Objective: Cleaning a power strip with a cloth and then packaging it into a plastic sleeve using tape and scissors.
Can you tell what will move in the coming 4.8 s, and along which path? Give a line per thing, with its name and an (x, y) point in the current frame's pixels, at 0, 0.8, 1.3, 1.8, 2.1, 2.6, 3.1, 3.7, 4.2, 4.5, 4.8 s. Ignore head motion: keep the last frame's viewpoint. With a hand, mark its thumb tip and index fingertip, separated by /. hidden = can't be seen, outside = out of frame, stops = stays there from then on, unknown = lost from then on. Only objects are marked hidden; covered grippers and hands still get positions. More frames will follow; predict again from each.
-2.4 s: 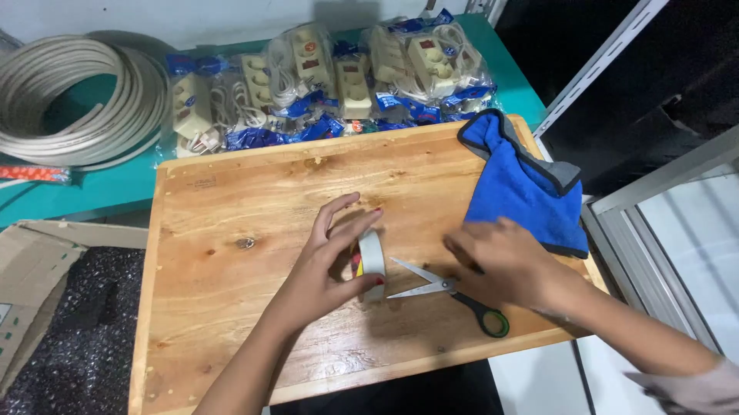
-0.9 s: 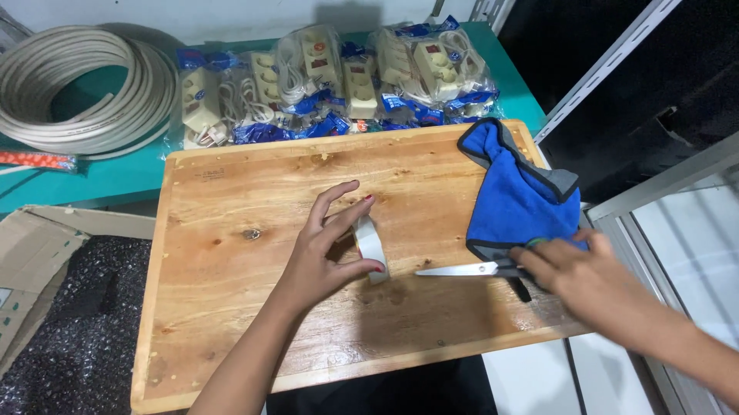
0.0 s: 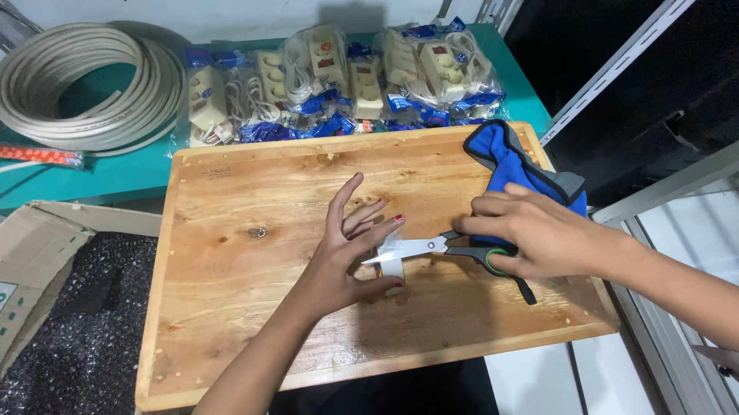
roll of clear tape: (390, 263) (391, 266) (388, 260) (389, 258) (389, 264) (394, 287) (399, 271) (412, 297) stops
scissors with black and green handles: (436, 244) (441, 250) (468, 236) (461, 242) (448, 253) (439, 257) (430, 335) stops
strip of clear tape: hidden hidden hidden hidden hidden hidden hidden hidden (339, 205) (324, 202) (290, 143)
left hand: (403, 282)/(404, 219) (404, 283)/(405, 222) (401, 284)/(391, 210) (404, 287)/(394, 207) (401, 278)/(393, 209) (407, 299)/(392, 207) (388, 256)/(364, 188) (351, 226)/(356, 199) (339, 222)/(347, 193) (329, 212)/(333, 185) (305, 164)/(297, 120)
right hand: (487, 256)/(463, 238) (489, 256)/(469, 236) (517, 277)/(490, 226) (491, 276)/(482, 232) (479, 276)/(466, 239) (467, 281)/(457, 246) (393, 298)/(412, 261) (394, 267)/(391, 220) (339, 203)/(332, 191) (326, 196)/(324, 194) (296, 132)/(301, 134)

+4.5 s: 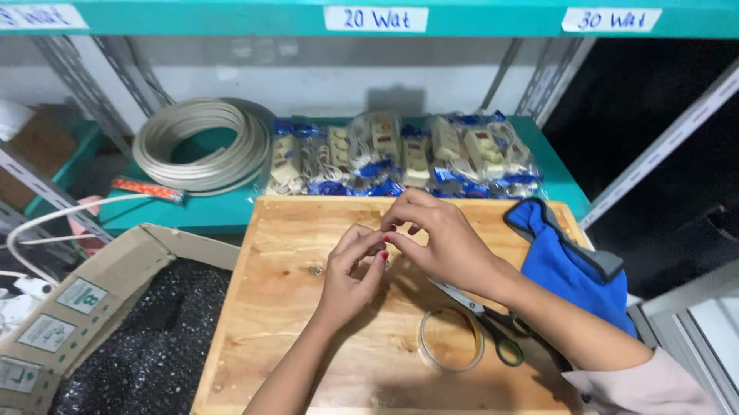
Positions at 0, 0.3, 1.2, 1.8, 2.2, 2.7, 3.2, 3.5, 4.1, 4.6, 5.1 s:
roll of clear tape: (451, 339) (451, 339) (451, 339) (451, 339) (451, 339) (451, 339) (451, 339) (451, 339) (458, 323) (447, 318) (448, 317)
strip of clear tape: (385, 242) (365, 195) (316, 47) (312, 33) (311, 36) (315, 37) (309, 51) hidden hidden hidden hidden
left hand: (385, 252)/(391, 230) (372, 212)/(371, 179) (322, 69)/(311, 84) (323, 56)/(314, 73) (320, 58)/(310, 75) (324, 57)/(314, 73) (323, 67)/(315, 78) (386, 204)/(374, 189) (474, 361)/(447, 267) (464, 353)/(445, 281) (466, 353)/(442, 286)
right hand: (388, 236)/(388, 234) (373, 187)/(378, 188) (312, 19)/(318, 20) (308, 12)/(315, 9) (308, 14)/(315, 11) outside outside (367, 198)/(361, 182) (486, 322)/(466, 287) (461, 333)/(466, 301) (464, 339)/(469, 319)

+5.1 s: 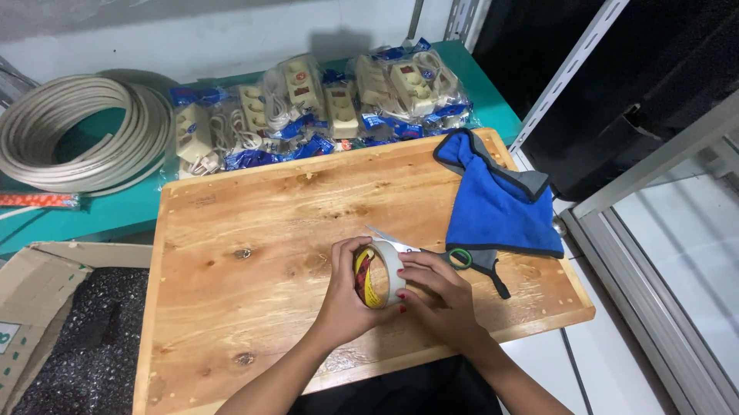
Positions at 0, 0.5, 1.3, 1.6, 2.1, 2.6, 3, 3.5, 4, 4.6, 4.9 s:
roll of clear tape: (379, 274) (382, 270) (400, 284) (404, 279) (378, 269) (384, 289) (377, 274) (391, 292) (375, 274) (383, 288) (415, 302)
left hand: (404, 304)/(372, 244) (405, 314)/(375, 234) (395, 311)/(406, 266) (396, 301)/(384, 241) (360, 271)/(369, 236) (364, 266)/(387, 260) (347, 257)/(369, 249) (382, 299)/(394, 259) (362, 273)/(354, 234) (393, 296)/(392, 251) (382, 287)/(399, 292)
right hand: (397, 293)/(399, 272) (407, 294)/(399, 269) (421, 309)/(407, 267) (424, 304)/(423, 264) (398, 311)/(409, 278) (381, 326)/(385, 278) (388, 314)/(394, 287) (385, 315)/(383, 284) (397, 305)/(392, 272) (398, 311)/(387, 284) (422, 296)/(432, 254)

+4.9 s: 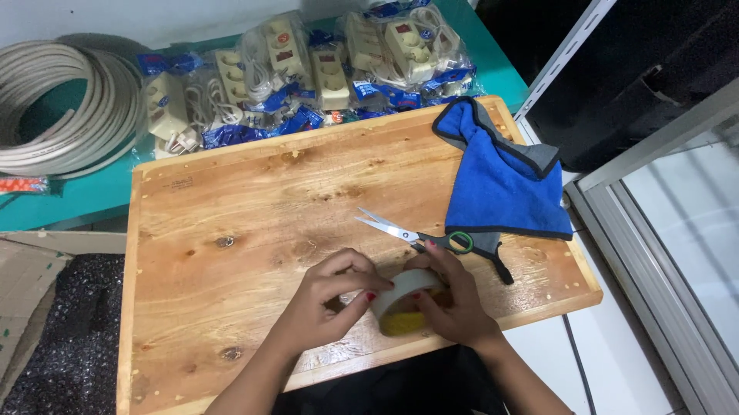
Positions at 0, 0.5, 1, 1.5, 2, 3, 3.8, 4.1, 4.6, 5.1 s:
roll of clear tape: (408, 302) (415, 308) (414, 309) (414, 303) (421, 303) (420, 322) (421, 332) (421, 329) (405, 328) (390, 321)
left hand: (371, 286)/(391, 291) (386, 298)/(392, 297) (394, 326)/(395, 305) (391, 316)/(394, 304) (403, 318)/(404, 305) (389, 313)/(394, 319) (390, 328)/(389, 326) (388, 318)/(387, 321) (370, 303)/(375, 306) (346, 320)/(355, 302)
right hand: (417, 290)/(428, 245) (418, 295)/(428, 244) (418, 291)/(428, 240) (418, 292)/(432, 241) (425, 291)/(439, 239) (417, 298)/(423, 227) (411, 308)/(406, 231) (414, 299)/(413, 227) (406, 294)/(411, 237) (398, 279)/(392, 294)

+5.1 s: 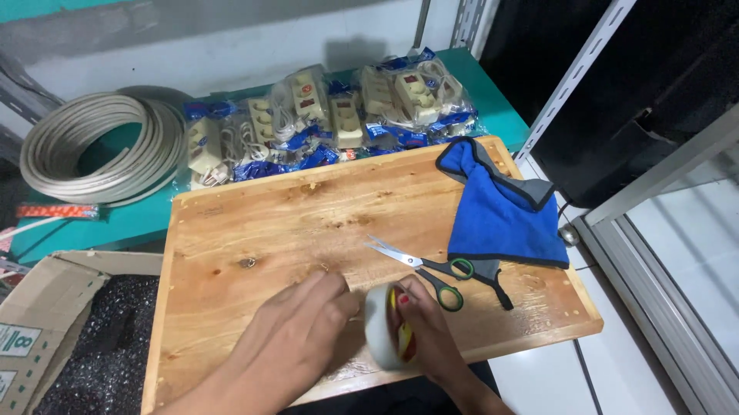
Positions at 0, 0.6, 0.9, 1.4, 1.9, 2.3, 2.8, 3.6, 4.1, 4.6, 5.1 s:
roll of clear tape: (389, 327) (365, 304) (354, 275) (344, 280) (357, 287) (355, 306) (371, 303) (362, 306) (332, 336) stops
scissors with black and green handles: (415, 263) (415, 263) (416, 260) (431, 274) (432, 264) (401, 273) (410, 264) (405, 272) (391, 262) (368, 224) (380, 235)
strip of clear tape: hidden hidden hidden hidden hidden hidden hidden hidden (363, 228) (353, 140) (345, 64)
left hand: (349, 321)/(357, 302) (354, 281)/(359, 264) (309, 268)/(362, 234) (310, 240)/(343, 232) (307, 263)/(352, 246) (333, 260)/(368, 252) (328, 260)/(389, 250) (320, 257)/(380, 248) (286, 210)/(365, 186) (292, 161)/(330, 130) (322, 98)/(349, 64)
right hand: (399, 293)/(394, 308) (400, 299)/(394, 306) (443, 290)/(445, 262) (474, 290)/(466, 284) (478, 305)/(459, 267) (451, 300)/(428, 267) (459, 280)/(434, 255) (457, 280)/(438, 269) (425, 301)/(404, 248) (381, 267)/(384, 221) (396, 252)/(408, 235)

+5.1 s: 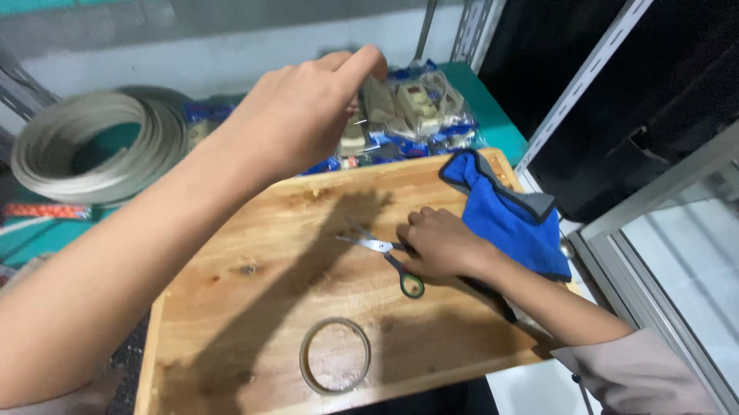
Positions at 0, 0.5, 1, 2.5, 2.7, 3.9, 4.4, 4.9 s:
roll of clear tape: (335, 356) hidden hidden hidden hidden (337, 344) (367, 329) (366, 330)
strip of clear tape: (363, 78) (356, 13) outside outside outside (314, 2) hidden hidden
left hand: (339, 110)/(367, 79) (338, 6)/outside outside outside outside (318, 364)/(309, 318) (369, 356)/(367, 303) (365, 347)/(368, 335)
right hand: (400, 265)/(411, 247) (404, 5)/outside (330, 17)/(326, 16) outside/(330, 1) (324, 5)/(335, 9) (349, 382)/(351, 379) (369, 361)/(355, 322) (363, 371)/(356, 329)

